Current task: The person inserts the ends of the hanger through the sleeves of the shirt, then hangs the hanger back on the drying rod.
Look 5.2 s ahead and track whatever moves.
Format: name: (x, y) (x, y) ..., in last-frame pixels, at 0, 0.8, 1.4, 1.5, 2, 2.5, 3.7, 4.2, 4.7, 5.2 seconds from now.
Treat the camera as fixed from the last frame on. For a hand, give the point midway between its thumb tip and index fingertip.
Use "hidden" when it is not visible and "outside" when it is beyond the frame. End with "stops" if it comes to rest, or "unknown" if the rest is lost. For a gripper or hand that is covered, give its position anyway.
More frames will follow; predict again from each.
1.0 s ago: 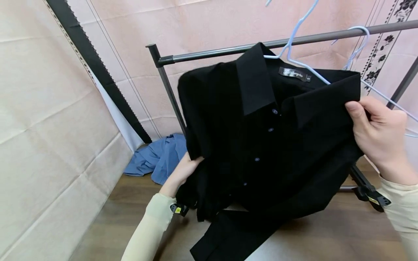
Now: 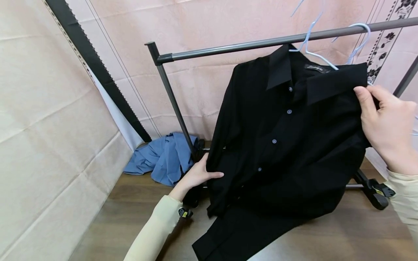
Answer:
black button-up shirt: (286, 138) (314, 131) (317, 143) (317, 146) (317, 148) (314, 149) (317, 146) stops
light blue hanger: (306, 47) (359, 37) (343, 58) (340, 62) (338, 68) (337, 69) (353, 69) (371, 67) (368, 68) (365, 69)
left hand: (217, 161) (229, 180) (243, 216) (244, 219) (244, 215) (238, 176) (244, 172) (239, 166) (208, 157) (157, 143)
right hand: (360, 91) (404, 88) (385, 106) (383, 108) (380, 113) (379, 116) (386, 120) (402, 117) unknown

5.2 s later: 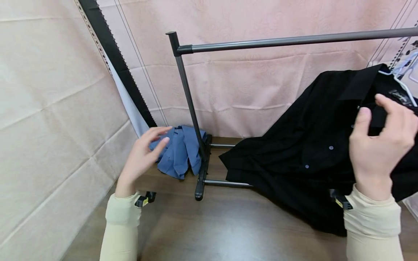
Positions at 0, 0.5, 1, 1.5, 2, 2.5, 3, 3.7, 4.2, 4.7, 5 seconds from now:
blue button-up shirt: (174, 150) (174, 150) (174, 150) (174, 150) (174, 150) (170, 149) (169, 151) (170, 157) (172, 160) (167, 153) (162, 144)
left hand: (169, 134) (144, 126) (144, 126) (152, 136) (157, 146) (160, 147) (161, 148) (164, 151) (164, 155) (158, 145) (149, 137)
right hand: (371, 101) (288, 97) (218, 122) (184, 139) (173, 143) (177, 145) (178, 148) (180, 153) (181, 157) (176, 148) (171, 140)

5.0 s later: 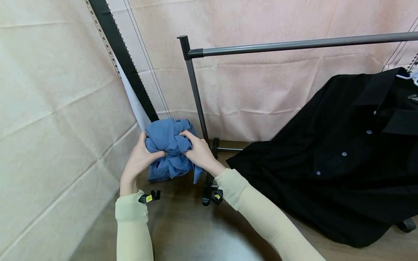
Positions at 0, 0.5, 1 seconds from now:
blue button-up shirt: (171, 148) (170, 138) (179, 131)
right hand: (179, 143) (182, 137) (201, 141)

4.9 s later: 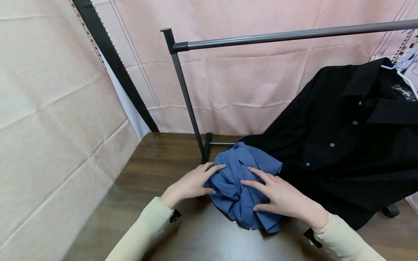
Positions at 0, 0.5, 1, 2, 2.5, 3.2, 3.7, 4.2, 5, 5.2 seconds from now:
blue button-up shirt: (243, 183) (244, 184) (241, 183) (250, 157) (244, 172) (248, 180) (247, 183) (249, 181) (248, 184) (245, 180)
left hand: (219, 179) (220, 175) (211, 162) (186, 138) (193, 155) (190, 163) (201, 186) (202, 187) (197, 157) (195, 145)
right hand: (246, 195) (250, 194) (261, 177) (312, 131) (295, 148) (283, 142) (233, 187) (237, 191) (256, 153) (266, 143)

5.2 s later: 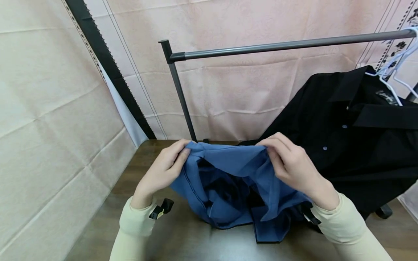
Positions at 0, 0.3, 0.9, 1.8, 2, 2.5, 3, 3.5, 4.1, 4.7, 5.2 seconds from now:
blue button-up shirt: (242, 183) (241, 173) (245, 174) (242, 178) (244, 180) (246, 183) (246, 185) (244, 184) (238, 174) (236, 158) (237, 173)
left hand: (192, 150) (198, 142) (217, 151) (224, 161) (228, 173) (224, 176) (222, 172) (218, 167) (206, 136) (195, 110) (204, 132)
right hand: (260, 146) (274, 131) (271, 132) (252, 170) (243, 191) (232, 209) (230, 208) (227, 204) (251, 146) (264, 101) (257, 121)

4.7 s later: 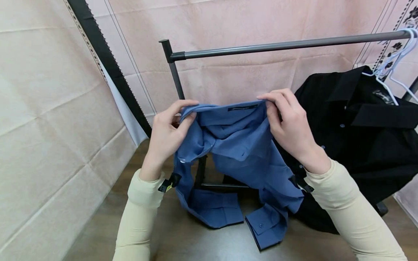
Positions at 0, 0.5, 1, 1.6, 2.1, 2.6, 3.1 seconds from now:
blue button-up shirt: (235, 156) (236, 171) (237, 174) (237, 175) stops
left hand: (195, 109) (204, 130) (205, 140) (206, 145) (203, 140) (206, 145) (214, 144)
right hand: (262, 100) (256, 120) (258, 126) (258, 134) (259, 140) (256, 144) (253, 147)

